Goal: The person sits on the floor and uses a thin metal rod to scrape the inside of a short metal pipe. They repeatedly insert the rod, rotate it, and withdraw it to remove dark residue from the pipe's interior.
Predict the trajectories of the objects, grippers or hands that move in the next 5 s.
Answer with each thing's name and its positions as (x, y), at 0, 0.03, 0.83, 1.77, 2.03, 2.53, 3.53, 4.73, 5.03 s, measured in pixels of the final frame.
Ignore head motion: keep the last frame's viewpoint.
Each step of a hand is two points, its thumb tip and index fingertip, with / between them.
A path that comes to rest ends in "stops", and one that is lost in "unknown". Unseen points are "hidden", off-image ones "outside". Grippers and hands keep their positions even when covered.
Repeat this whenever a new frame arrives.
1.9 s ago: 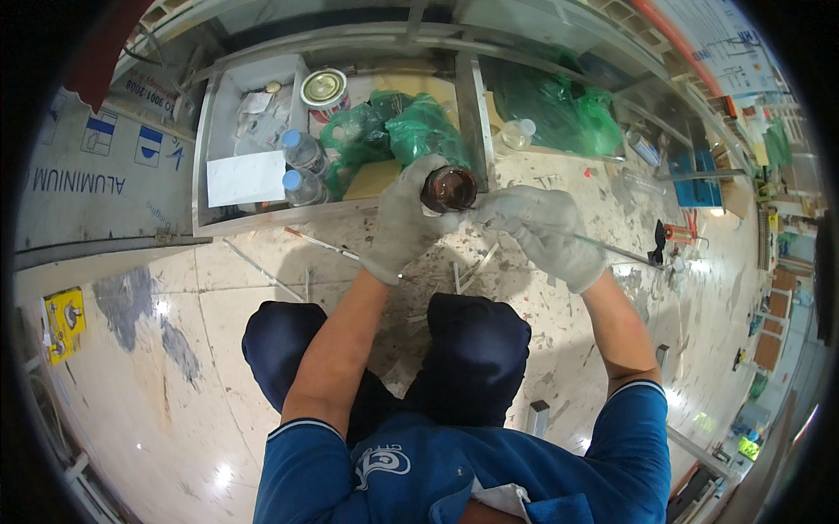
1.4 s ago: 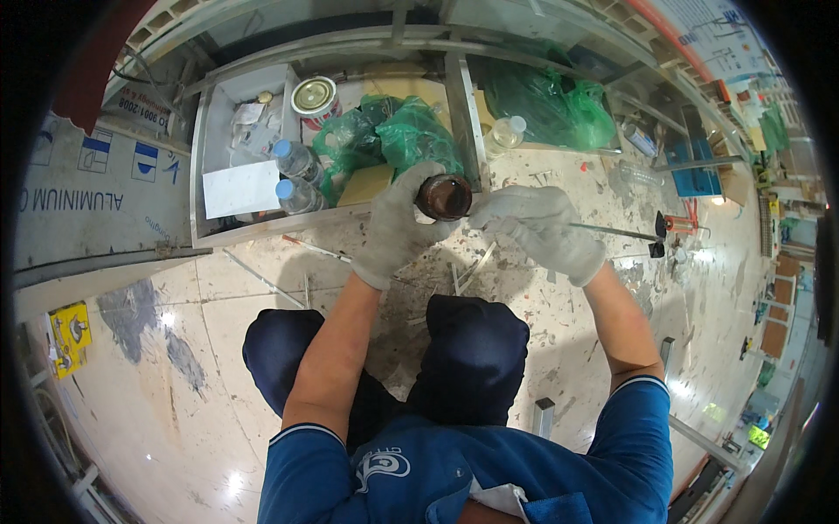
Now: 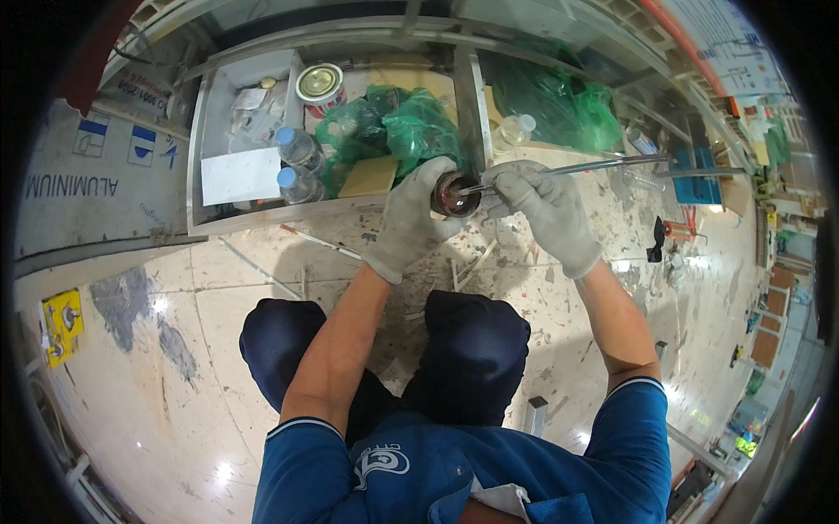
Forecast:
long thin flat metal rod: (564, 170) (559, 170) (546, 241) (562, 226) (563, 238) (565, 242) (559, 232) (547, 254) (561, 216)
right hand: (500, 184)/(486, 189) (499, 182)/(486, 189) (505, 221)/(479, 208) (508, 209)/(493, 207) (513, 229)/(489, 221) (510, 232)/(488, 220) (499, 219)/(483, 211) (500, 229)/(482, 222) (503, 208)/(488, 196)

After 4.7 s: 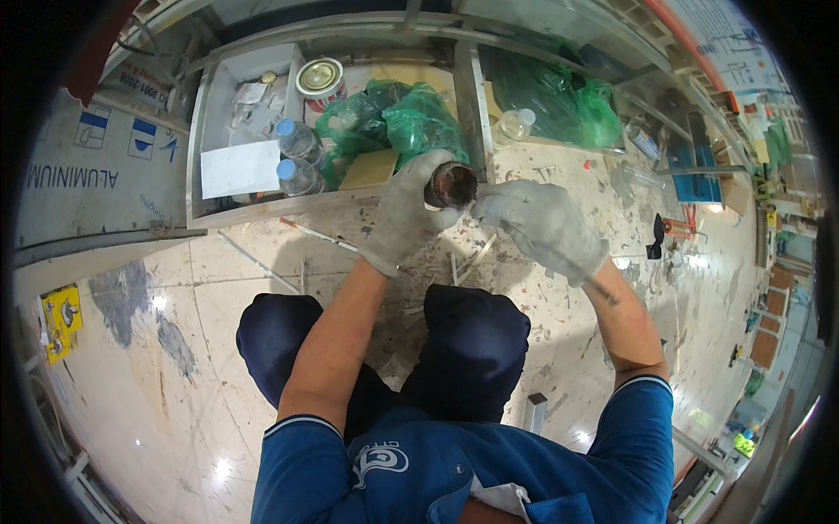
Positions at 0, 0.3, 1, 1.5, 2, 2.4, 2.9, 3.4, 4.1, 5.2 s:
long thin flat metal rod: (547, 245) (561, 206) (560, 236) (560, 171) (555, 230) (568, 184) (541, 251) (562, 173) (560, 220) (553, 246)
right hand: (500, 219)/(481, 212) (502, 199)/(488, 186) (507, 218)/(489, 211) (499, 178)/(485, 183) (499, 201)/(481, 192) (501, 207)/(485, 195) (501, 225)/(480, 209) (497, 184)/(484, 190) (500, 218)/(484, 206) (504, 224)/(482, 212)

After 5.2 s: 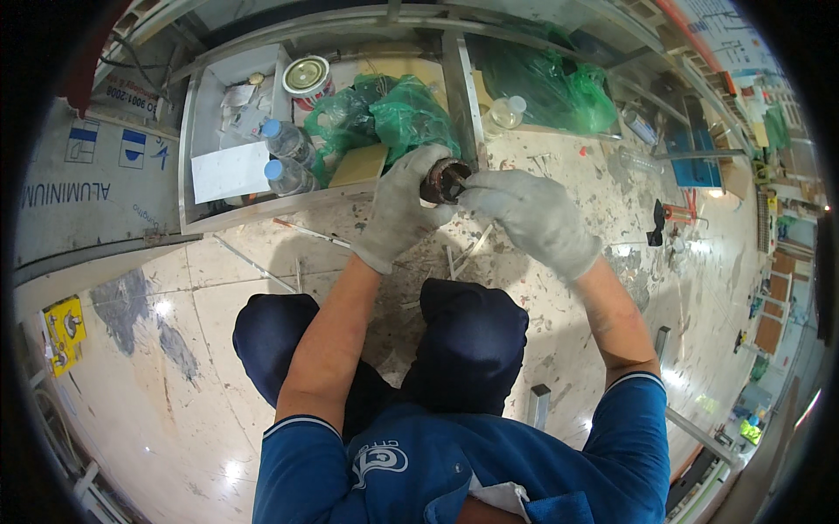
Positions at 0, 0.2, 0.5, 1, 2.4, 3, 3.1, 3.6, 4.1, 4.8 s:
long thin flat metal rod: (547, 236) (541, 239) (563, 180) (566, 195) (552, 237) (573, 200) (566, 201) (566, 220) (555, 230) (575, 202)
right hand: (495, 215)/(471, 204) (479, 215)/(468, 204) (492, 185)/(477, 182) (494, 196)/(485, 189) (487, 207)/(475, 198) (496, 202)/(483, 195) stops

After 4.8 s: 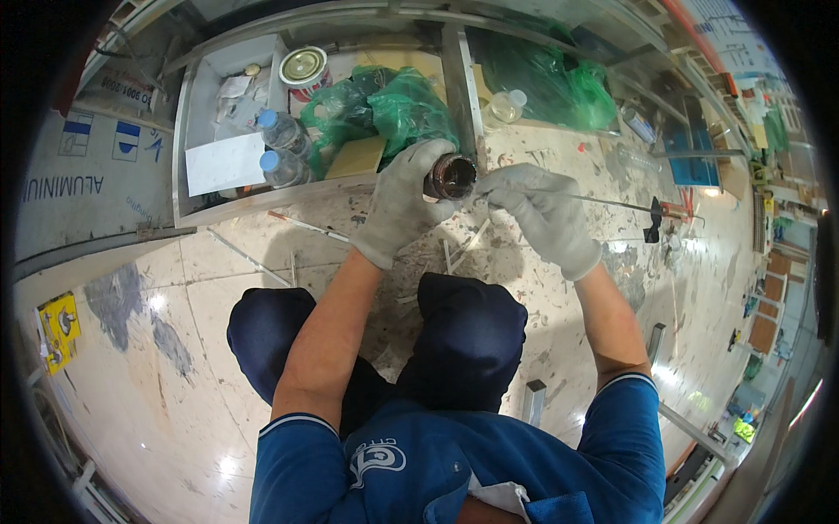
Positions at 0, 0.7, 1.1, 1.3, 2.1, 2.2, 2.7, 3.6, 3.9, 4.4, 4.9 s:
long thin flat metal rod: (577, 196) (569, 222) (573, 214) (563, 224) (555, 235) (568, 216) (557, 220) (557, 201) (559, 170) (561, 207) (566, 190)
right hand: (497, 193)/(484, 185) (490, 200)/(478, 186) (492, 195)/(478, 187) (495, 199)/(478, 187) (493, 197)/(482, 188) (489, 198)/(478, 191) (492, 188)/(482, 176) (488, 185)/(478, 178) (489, 178)/(475, 178) (488, 191)/(476, 179) (498, 178)/(485, 171)

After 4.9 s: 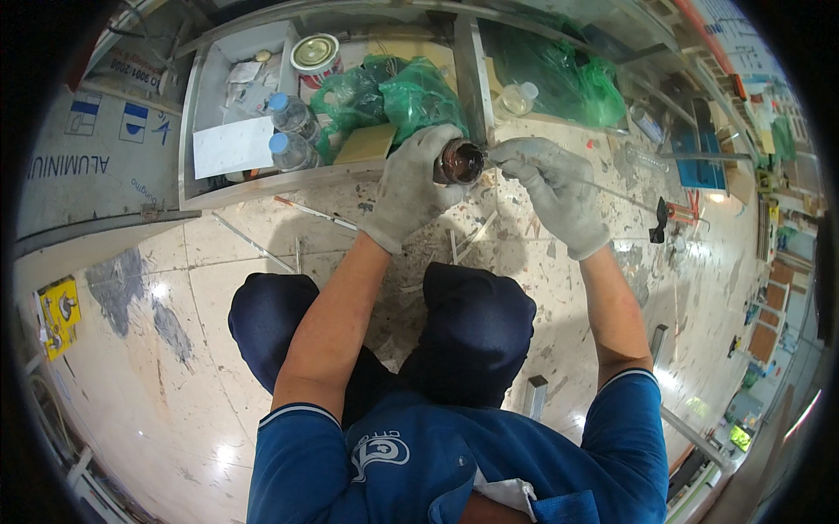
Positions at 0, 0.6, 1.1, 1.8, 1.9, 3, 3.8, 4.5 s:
long thin flat metal rod: (577, 179) (576, 169) (579, 171) (579, 172) (576, 166) (573, 188) (560, 214) (579, 179)
right hand: (509, 166)/(497, 158) (508, 164)/(496, 163) (503, 176)/(493, 174) (507, 177)/(492, 173) (507, 174)/(493, 172) (506, 171)/(492, 161) (491, 184)/(484, 168) (503, 176)/(492, 173)

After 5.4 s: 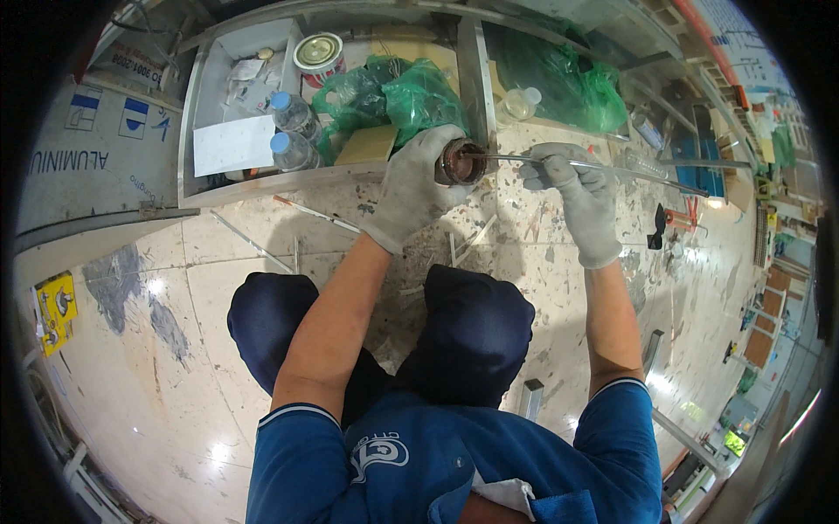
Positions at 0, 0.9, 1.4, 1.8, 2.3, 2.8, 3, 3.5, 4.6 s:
long thin flat metal rod: (587, 165) (585, 178) (567, 182) (557, 138) (556, 175) (562, 159) (562, 173) (567, 153) (569, 199)
right hand: (548, 157)/(530, 150) (514, 161)/(501, 159) (495, 178)/(483, 168) (491, 149)/(483, 148) (490, 158)/(483, 149) (493, 167)/(484, 164) (496, 162)/(488, 157) (498, 167)/(486, 164) (495, 181)/(488, 172)

